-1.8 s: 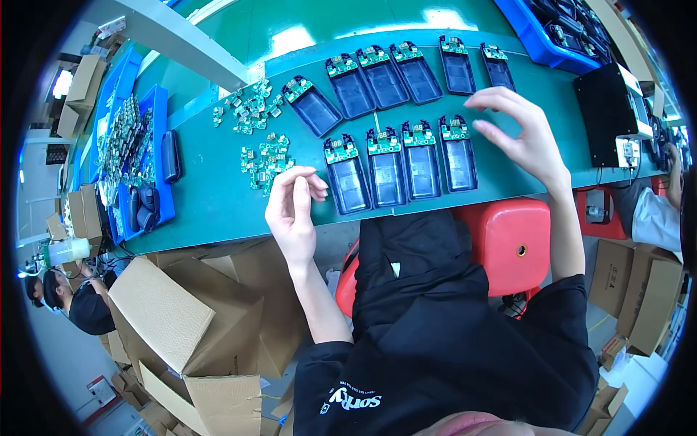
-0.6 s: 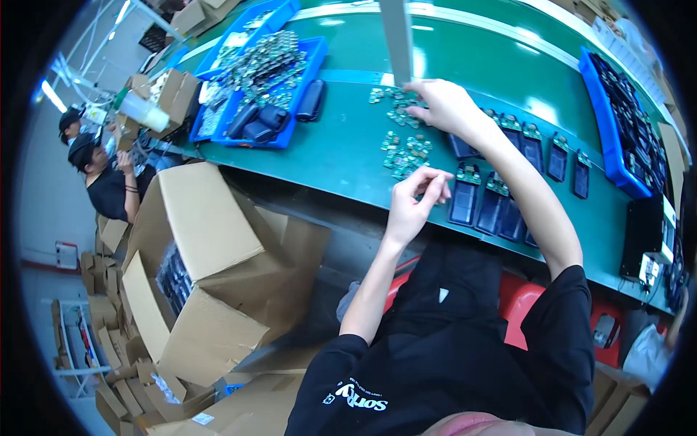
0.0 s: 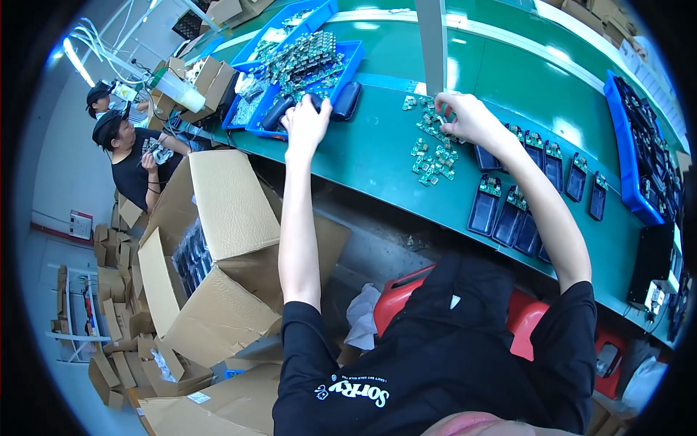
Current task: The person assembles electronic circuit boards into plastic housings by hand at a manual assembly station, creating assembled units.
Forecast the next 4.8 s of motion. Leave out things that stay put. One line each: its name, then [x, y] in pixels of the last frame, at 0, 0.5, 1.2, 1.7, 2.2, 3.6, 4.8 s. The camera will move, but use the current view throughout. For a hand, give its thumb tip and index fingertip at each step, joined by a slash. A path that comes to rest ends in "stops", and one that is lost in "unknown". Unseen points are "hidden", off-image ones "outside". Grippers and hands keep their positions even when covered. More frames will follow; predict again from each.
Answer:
dark plastic housing: [311, 104] [386, 102] [379, 119] [421, 146] [472, 185] [469, 186] [474, 189]
dark plastic housing: [311, 104] [386, 102] [391, 109] [382, 111] stops
small green circuit board: hidden [450, 111] [486, 143] [509, 160] [483, 173] [472, 167] [479, 168]
left hand: [327, 106]/[305, 105] [382, 120]/[367, 102] [389, 123]/[372, 106] [404, 130]/[430, 129] [457, 163]/[482, 154] [452, 166]/[476, 172] [457, 169]/[483, 179]
right hand: [446, 126]/[440, 109] [450, 120]/[446, 107] [490, 148]/[486, 135] [513, 165]/[508, 147] [492, 177]/[487, 162] [487, 176]/[473, 147] [477, 185]/[472, 153]

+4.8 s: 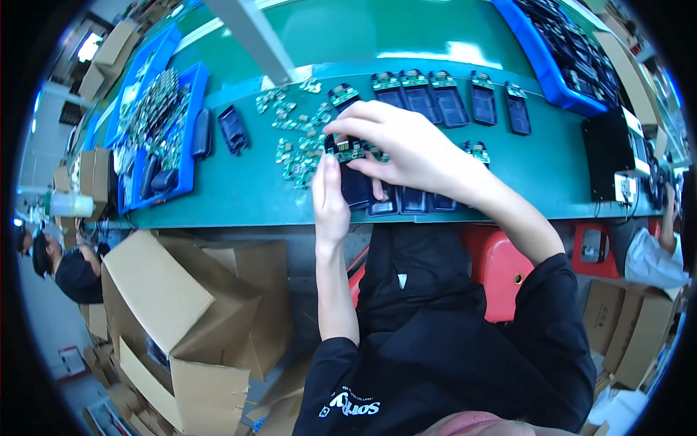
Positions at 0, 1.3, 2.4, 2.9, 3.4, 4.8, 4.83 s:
dark plastic housing: [352, 172] [504, 174] [503, 182] stops
dark plastic housing: [233, 130] [233, 130] [229, 126] [191, 154] [185, 193] [350, 222] [350, 223]
small green circuit board: [345, 148] [506, 152] [507, 161] stops
small green circuit board: hidden hidden hidden [304, 171] [325, 187] [332, 207] [332, 207]
left hand: [328, 156]/[365, 150] [289, 171]/[325, 161] [226, 137]/[214, 130] [175, 198]/[173, 165] [169, 231]/[176, 188] [295, 206]/[359, 189] [297, 206]/[358, 185]
right hand: [357, 163]/[333, 131] [517, 171]/[506, 138] [309, 144]/[315, 128] [304, 171]/[304, 157] [330, 185]/[325, 173] [349, 198]/[337, 188] [349, 198]/[337, 189]

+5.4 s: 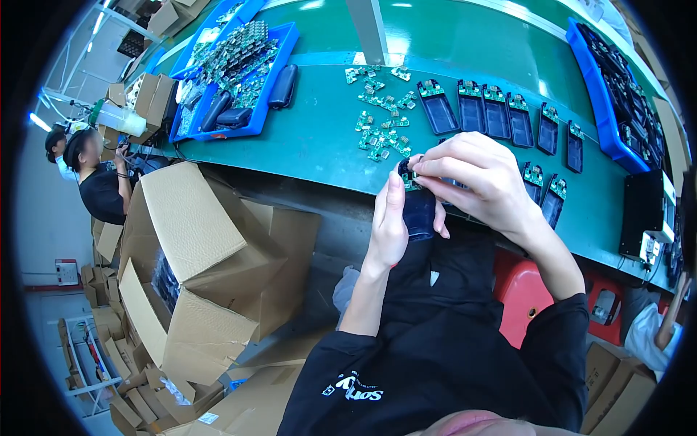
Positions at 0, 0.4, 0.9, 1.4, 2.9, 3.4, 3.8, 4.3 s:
dark plastic housing: [417, 201] [420, 202] [423, 202] [426, 204] [552, 178] [594, 155] stops
small green circuit board: [412, 180] [416, 181] [419, 182] [420, 184] [560, 158] [595, 139] stops
left hand: [387, 171]/[433, 165] [388, 171]/[434, 167] [395, 173]/[437, 171] [412, 185]/[428, 162] [421, 202]/[429, 169] [363, 168]/[365, 152] [373, 169]/[373, 155] [360, 153]/[359, 139]
right hand: [426, 182]/[424, 169] [430, 185]/[426, 172] [430, 186]/[429, 175] [432, 192]/[432, 180] [557, 176]/[561, 135] [597, 150]/[594, 125] [558, 111]/[550, 87] [402, 71]/[402, 59]

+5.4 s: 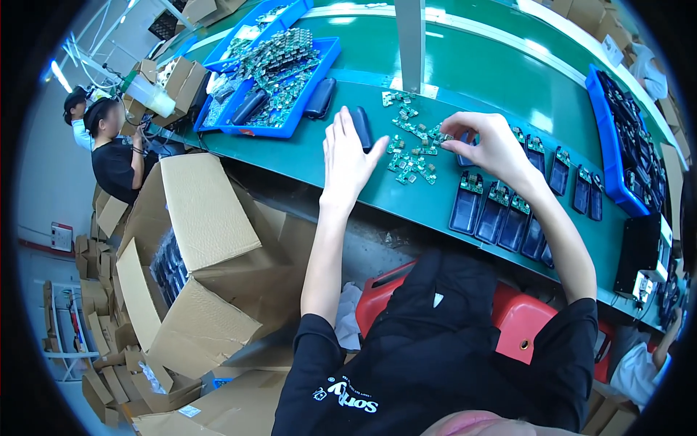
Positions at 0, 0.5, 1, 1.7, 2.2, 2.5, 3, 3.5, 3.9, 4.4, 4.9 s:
dark plastic housing: [360, 129] [346, 121] [396, 168] [451, 209] [452, 211] [453, 210] [457, 215] [467, 220] [497, 239] [506, 243] [505, 244]
dark plastic housing: [363, 130] [347, 122] [351, 134] stops
small green circuit board: [444, 136] [457, 155] [457, 176] [458, 188] [454, 192] [457, 191] [462, 197] [471, 206] [506, 225] [515, 227] [515, 227]
left hand: [372, 140]/[345, 106] [353, 131]/[331, 106] [366, 153]/[393, 132] [437, 193]/[458, 174] [443, 196]/[460, 182] [443, 194]/[463, 192] [449, 200]/[467, 194] [454, 205]/[472, 202] [489, 222]/[504, 223] [501, 223]/[512, 228] [500, 222]/[512, 230]
right hand: [446, 145]/[444, 131] [463, 159]/[461, 147] [461, 174]/[459, 158] [469, 189]/[468, 178] [466, 193]/[467, 182] [470, 200]/[463, 165] [471, 211]/[463, 174] [477, 223]/[470, 184] [514, 241]/[513, 207] [520, 243]/[522, 211] [519, 245]/[522, 209]

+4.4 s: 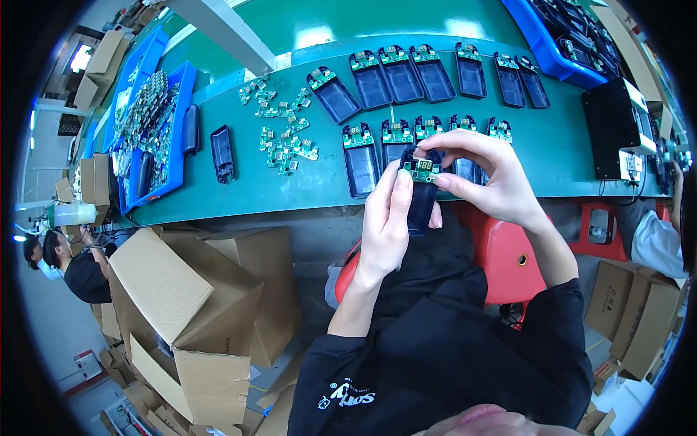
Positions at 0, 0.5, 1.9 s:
dark plastic housing: [420, 191] [420, 192] [507, 151]
small green circuit board: [421, 169] [422, 169] [517, 124]
left hand: [402, 172]/[425, 167] [402, 170]/[428, 168] [431, 203]/[435, 163]
right hand: [440, 182]/[424, 144] [440, 185]/[422, 144] [517, 146]/[512, 109]

